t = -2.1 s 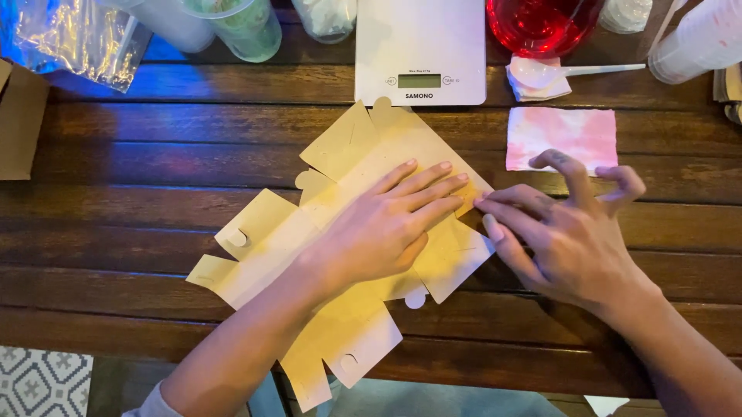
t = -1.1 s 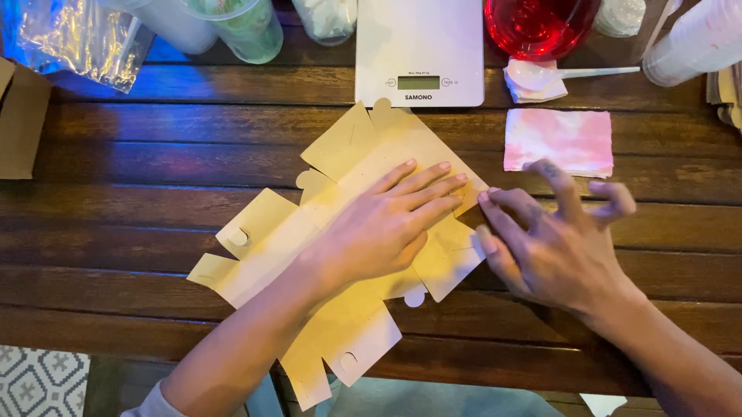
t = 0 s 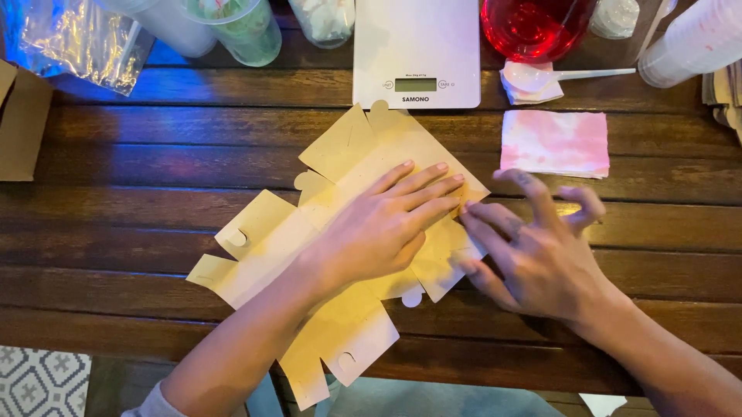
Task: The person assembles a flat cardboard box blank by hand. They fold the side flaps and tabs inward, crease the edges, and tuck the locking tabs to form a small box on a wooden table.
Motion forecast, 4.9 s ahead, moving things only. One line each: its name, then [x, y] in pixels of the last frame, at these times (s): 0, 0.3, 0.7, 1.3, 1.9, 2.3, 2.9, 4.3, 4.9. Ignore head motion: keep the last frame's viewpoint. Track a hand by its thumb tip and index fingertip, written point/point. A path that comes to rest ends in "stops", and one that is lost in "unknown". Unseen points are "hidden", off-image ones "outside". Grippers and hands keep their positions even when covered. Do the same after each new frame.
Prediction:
flat brown cardboard box blank: [343, 249] [343, 250] [343, 251] [343, 249] [343, 250] [342, 251] [343, 250] [343, 275] [356, 276]
left hand: [421, 225]/[459, 199] [419, 225]/[458, 199] [421, 225]/[456, 201] [421, 222]/[460, 199] [420, 224]/[457, 201] [417, 226]/[457, 202] [421, 221]/[459, 199] [417, 222]/[449, 182] [419, 193]/[428, 162]
right hand: [464, 253]/[468, 213] [472, 233]/[470, 208] [461, 246]/[471, 208] [489, 212]/[477, 210] [485, 218]/[478, 218] [474, 231]/[465, 217] [496, 212]/[487, 211] [468, 228]/[470, 191] [449, 207]/[446, 166]

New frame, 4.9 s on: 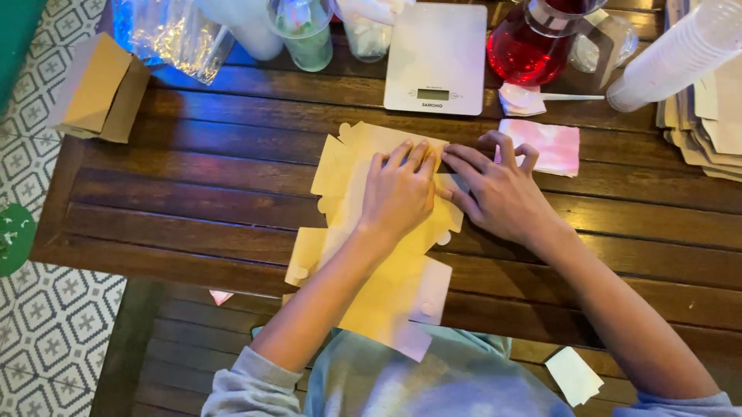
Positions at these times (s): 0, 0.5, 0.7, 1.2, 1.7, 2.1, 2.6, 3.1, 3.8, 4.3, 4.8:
flat brown cardboard box blank: [373, 237] [372, 227] [376, 225] [376, 223] [386, 212] [385, 201] [385, 204] [385, 206] [385, 208] [388, 201] [388, 211]
left hand: [428, 177]/[437, 155] [422, 155]/[431, 145] [421, 158]/[431, 142] [420, 171]/[428, 136] [420, 176]/[428, 135] [425, 184]/[435, 135] [426, 187]/[431, 132] [426, 189]/[432, 135] [427, 189]/[431, 134] [430, 190]/[433, 135] [421, 186]/[431, 140]
right hand: [450, 187]/[450, 157] [449, 173]/[442, 146] [449, 168]/[442, 145] [441, 167]/[440, 137] [439, 165]/[443, 134] [441, 167]/[438, 133] [441, 172]/[439, 154] [438, 173]/[441, 133] [438, 173]/[441, 135] [456, 160]/[469, 153] [452, 192]/[442, 165]

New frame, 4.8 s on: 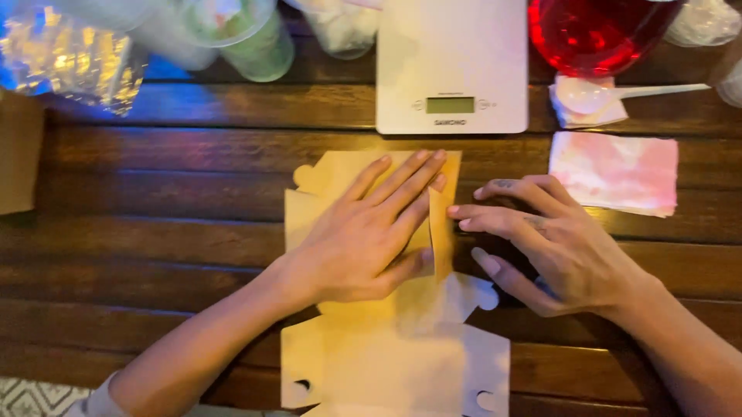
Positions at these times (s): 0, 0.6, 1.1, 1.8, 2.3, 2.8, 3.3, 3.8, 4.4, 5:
flat brown cardboard box blank: [388, 299] [378, 312] [382, 303] [379, 293] [378, 295] [379, 295] [379, 295] [379, 297] [379, 296] [378, 291]
left hand: [435, 257]/[444, 180] [427, 205]/[438, 154] [441, 254]/[439, 169] [439, 251]/[433, 172] [437, 252]/[434, 174] [435, 251]/[434, 173] [432, 249]/[433, 171] [433, 251]/[434, 173] [432, 251]/[434, 173] [430, 241]/[425, 163]
right hand: [482, 260]/[465, 223] [465, 272]/[438, 229] [464, 265]/[440, 228] [461, 284]/[446, 239] [467, 246]/[442, 220] [469, 235]/[441, 211] [472, 251]/[443, 228] [471, 245]/[445, 225] [470, 283]/[448, 272] [466, 306]/[469, 274]

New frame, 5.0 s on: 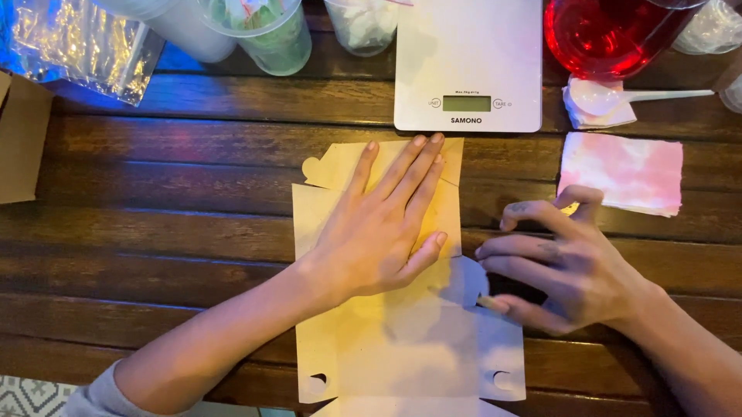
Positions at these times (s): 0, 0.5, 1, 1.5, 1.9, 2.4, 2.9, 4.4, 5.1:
left hand: [446, 235]/[442, 157] [464, 265]/[446, 157] [464, 259]/[448, 156] [462, 259]/[447, 156] [457, 253]/[446, 157] [461, 259]/[446, 158] [462, 259]/[447, 157] [464, 277]/[448, 159] [465, 278]/[446, 158]
right hand: [484, 299]/[485, 267] [478, 313]/[459, 272] [478, 317]/[465, 262] [481, 333]/[483, 313] [480, 306]/[470, 295] [483, 292]/[475, 291] [482, 313]/[489, 317] [468, 258]/[457, 207] [512, 238]/[484, 235]

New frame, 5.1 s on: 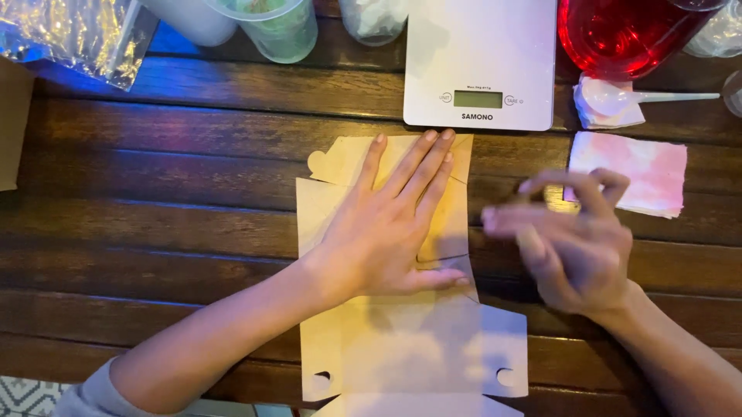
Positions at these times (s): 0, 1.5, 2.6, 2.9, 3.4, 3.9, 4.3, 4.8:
flat brown cardboard box blank: [400, 280] [396, 270] [397, 271] [398, 269] [398, 265] [396, 273] stops
right hand: [521, 237]/[490, 233] [463, 206]/[474, 143] [473, 193]/[476, 162] [488, 197]/[472, 183] [478, 198]/[467, 156] [470, 253]/[468, 211] [484, 298]/[473, 256] [505, 278]/[483, 254]

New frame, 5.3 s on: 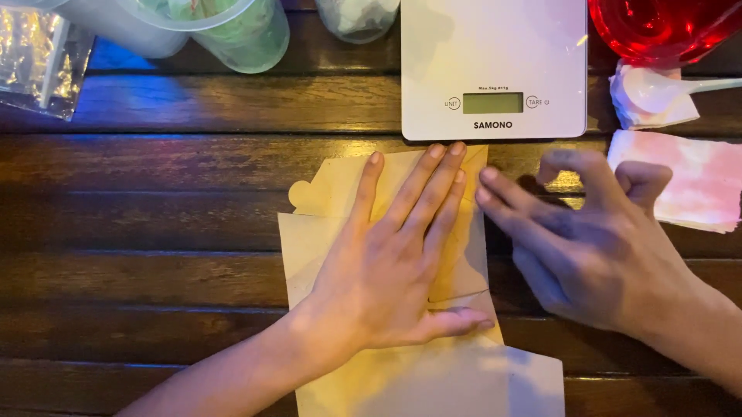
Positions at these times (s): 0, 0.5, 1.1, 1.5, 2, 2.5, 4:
left hand: [496, 320]/[468, 170] [488, 319]/[465, 172] [491, 320]/[462, 171] [494, 321]/[465, 171] [491, 321]/[464, 173] [492, 324]/[462, 175] [461, 339]/[478, 290]
right hand: [521, 231]/[485, 192] [520, 327]/[502, 294] [553, 318]/[511, 268] [525, 246]/[488, 200] [509, 373]/[499, 309] [529, 395]/[509, 334] [533, 351]/[516, 303]

